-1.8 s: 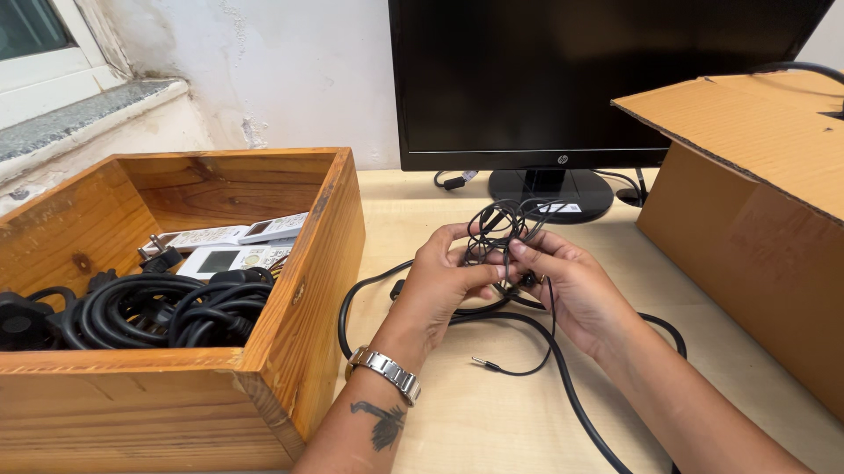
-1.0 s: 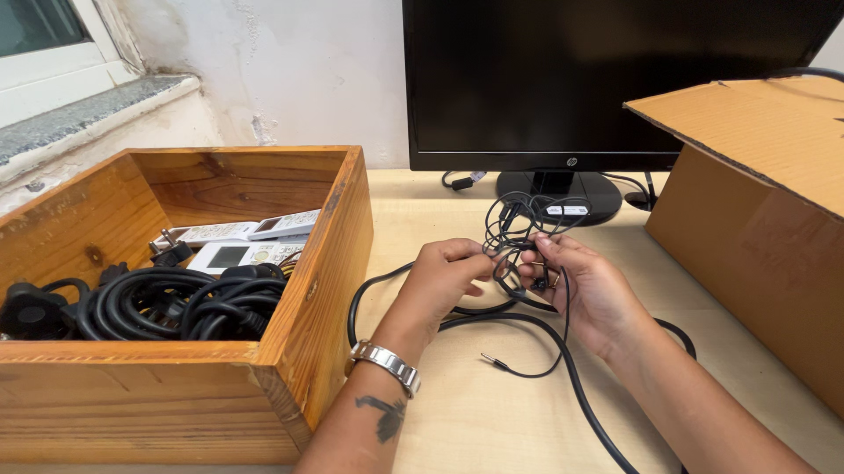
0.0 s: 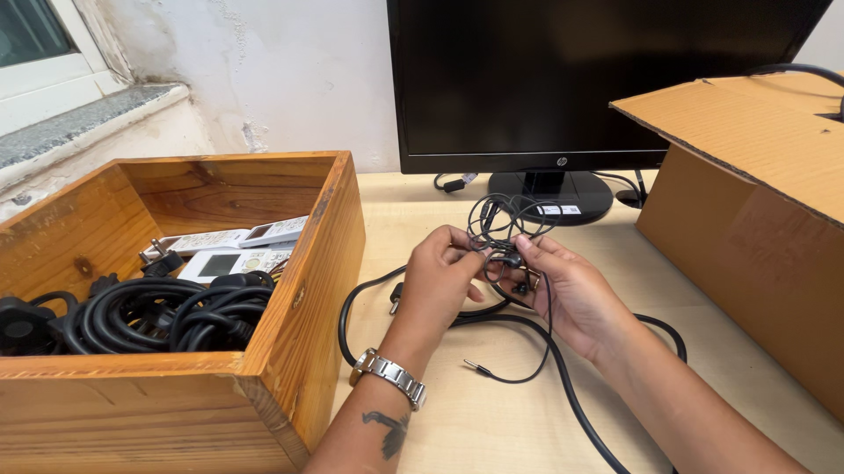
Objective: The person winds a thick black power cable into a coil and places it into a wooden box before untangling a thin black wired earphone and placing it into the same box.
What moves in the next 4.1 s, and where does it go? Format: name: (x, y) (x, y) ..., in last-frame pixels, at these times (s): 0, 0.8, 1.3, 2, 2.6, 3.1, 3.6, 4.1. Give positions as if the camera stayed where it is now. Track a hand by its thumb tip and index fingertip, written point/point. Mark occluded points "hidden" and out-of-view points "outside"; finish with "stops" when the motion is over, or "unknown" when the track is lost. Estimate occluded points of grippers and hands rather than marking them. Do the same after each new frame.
thin black wired earphones: (504, 250) (509, 250) (507, 251) (503, 246) (500, 249) (496, 246) (467, 242) (485, 246)
left hand: (482, 251)/(481, 249) (487, 254)/(487, 245) (478, 251)/(469, 238) (469, 257)/(457, 266) (496, 287)/(485, 288) (508, 271)/(501, 268) (449, 253)/(443, 247) (467, 267)/(455, 274)
right hand: (525, 238)/(509, 247) (526, 232)/(513, 246) (521, 243)/(509, 246) (517, 247)/(504, 249) (522, 245)/(510, 248) (518, 255)/(502, 243) (514, 258)/(519, 247) (555, 221)/(556, 228)

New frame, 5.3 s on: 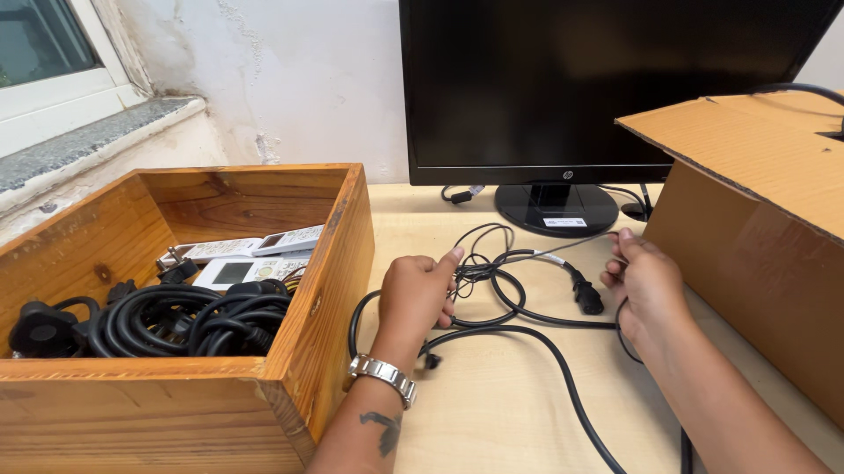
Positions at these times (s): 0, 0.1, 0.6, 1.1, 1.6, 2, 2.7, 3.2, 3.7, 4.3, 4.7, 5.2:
thin black wired earphones: (480, 265) (474, 263) (491, 272) (495, 269) (484, 284) (491, 295) (508, 281) (500, 290) (494, 282) (497, 310) (514, 314) (491, 326)
left hand: (462, 251)/(453, 293) (463, 234)/(457, 279) (485, 253)/(479, 285) (489, 264)/(465, 288) (470, 248)/(473, 266) (471, 265)/(459, 269) (506, 286)/(502, 273) (499, 277)/(490, 272) (477, 255)/(473, 257) (461, 262)/(477, 226) (501, 294)/(521, 258) (489, 289)/(486, 293)
right hand: (625, 230)/(613, 239) (606, 235)/(601, 243) (503, 282)/(503, 274) (512, 269)/(507, 266) (513, 277)/(499, 265) (512, 277)/(499, 275) (525, 265)/(510, 263) (506, 282)/(496, 265) (511, 275)/(509, 280) (510, 292)/(505, 286) (514, 292)/(503, 276) (508, 300)/(504, 298)

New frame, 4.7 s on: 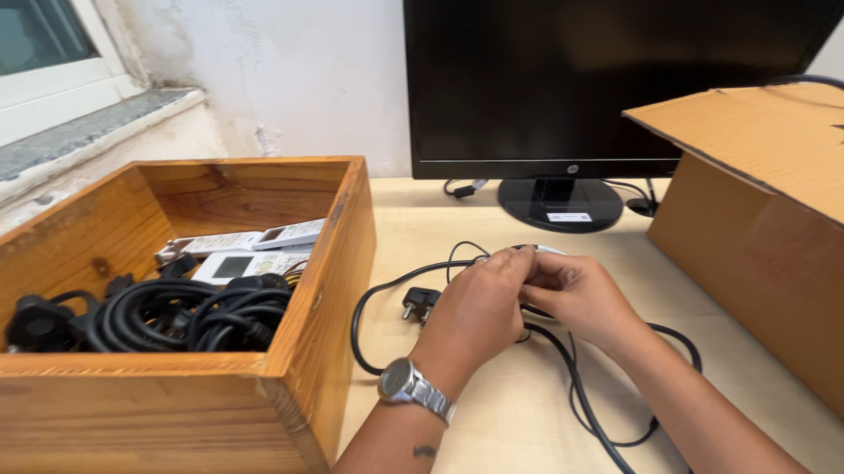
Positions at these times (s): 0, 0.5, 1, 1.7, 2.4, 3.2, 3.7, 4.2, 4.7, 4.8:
thin black wired earphones: (520, 311) (496, 323) (495, 303) (501, 309) (508, 268) (560, 247) (536, 270) (531, 271) (539, 287) (541, 284)
left hand: (507, 290)/(528, 254) (495, 284)/(492, 289) (399, 233)/(400, 225) (484, 259)/(489, 256) (421, 253)/(410, 224) (561, 301)/(554, 294) (505, 259)/(503, 263) (501, 259)/(499, 263) (500, 288)/(487, 294) (498, 283)/(481, 287)
right hand: (520, 288)/(508, 271) (514, 296)/(510, 294) (522, 299)/(519, 294) (524, 288)/(518, 283) (556, 243)/(550, 245) (613, 206)/(608, 208) (532, 268)/(531, 257) (561, 235)/(554, 243) (585, 227)/(571, 225) (595, 222)/(583, 221)

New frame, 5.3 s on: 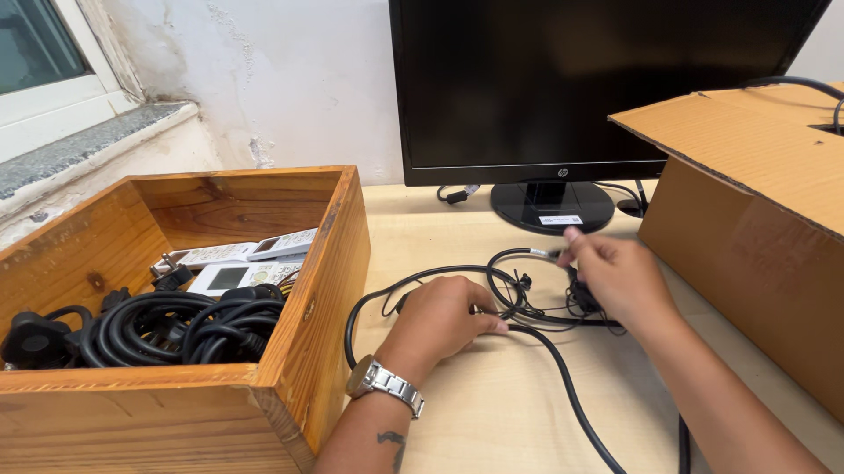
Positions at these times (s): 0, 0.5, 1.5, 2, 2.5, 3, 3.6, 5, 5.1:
thin black wired earphones: (520, 300) (500, 283) (549, 252) (544, 270) (512, 261) (529, 238) (461, 303) (548, 341) (524, 314)
left hand: (511, 330)/(497, 314) (492, 266)/(485, 270) (408, 257)/(403, 266) (555, 287)/(535, 266) (479, 241)/(471, 264) (461, 229)/(469, 255) (366, 211)/(400, 248) (487, 251)/(506, 263) (471, 237)/(460, 254)
right hand: (566, 232)/(561, 260) (504, 291)/(508, 282) (665, 206)/(662, 214) (585, 223)/(563, 217) (566, 253)/(562, 223) (701, 189)/(596, 249) (658, 204)/(610, 228) (574, 245)/(574, 227) (601, 226)/(592, 219)

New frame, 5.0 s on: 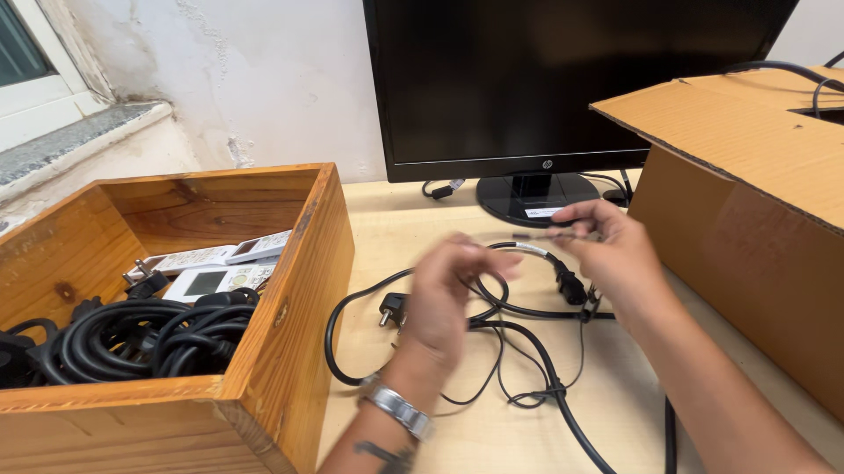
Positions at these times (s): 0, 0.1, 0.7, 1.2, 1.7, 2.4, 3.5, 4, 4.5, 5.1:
thin black wired earphones: (534, 336) (508, 309) (483, 268) (517, 312) (520, 277) (513, 275) (513, 282) (526, 282) (450, 251) (453, 255)
left hand: (467, 246)/(487, 258) (451, 233)/(440, 251) (416, 220)/(389, 258) (454, 285)/(461, 240) (530, 317)/(496, 310) (502, 290)/(491, 298) (504, 274)/(479, 271) (558, 292)/(530, 289) (352, 218)/(380, 233) (384, 245)/(393, 247)
right hand: (558, 237)/(557, 220) (584, 218)/(575, 211) (586, 190)/(566, 248) (531, 296)/(529, 300) (535, 273)/(534, 277) (526, 269)/(522, 267) (529, 241)/(535, 248) (524, 244)/(525, 229) (540, 243)/(535, 232) (610, 223)/(577, 213)

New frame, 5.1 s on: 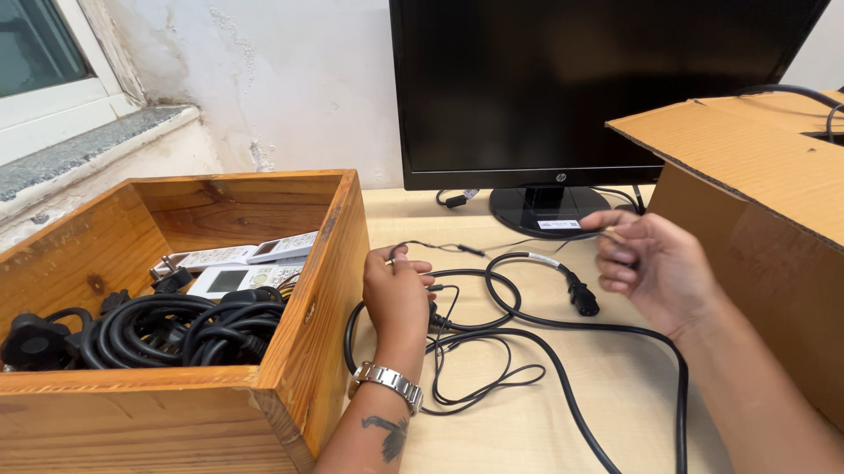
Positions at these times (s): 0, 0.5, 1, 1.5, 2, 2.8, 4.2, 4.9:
thin black wired earphones: (468, 261) (506, 321) (492, 351) (483, 370) (485, 368) (490, 253) (503, 273) (526, 287)
left hand: (401, 248)/(408, 251) (503, 253)/(500, 313) (429, 327)/(440, 332) (443, 336)/(435, 330) (450, 299)/(439, 293) (379, 225)/(386, 225) (484, 253)/(495, 252) (526, 281)/(506, 284)
right hand: (624, 235)/(591, 224) (555, 284)/(543, 282) (534, 306)/(505, 257) (474, 351)/(460, 325) (490, 346)/(486, 344) (553, 244)/(540, 245) (529, 248)/(497, 241) (527, 265)/(503, 253)

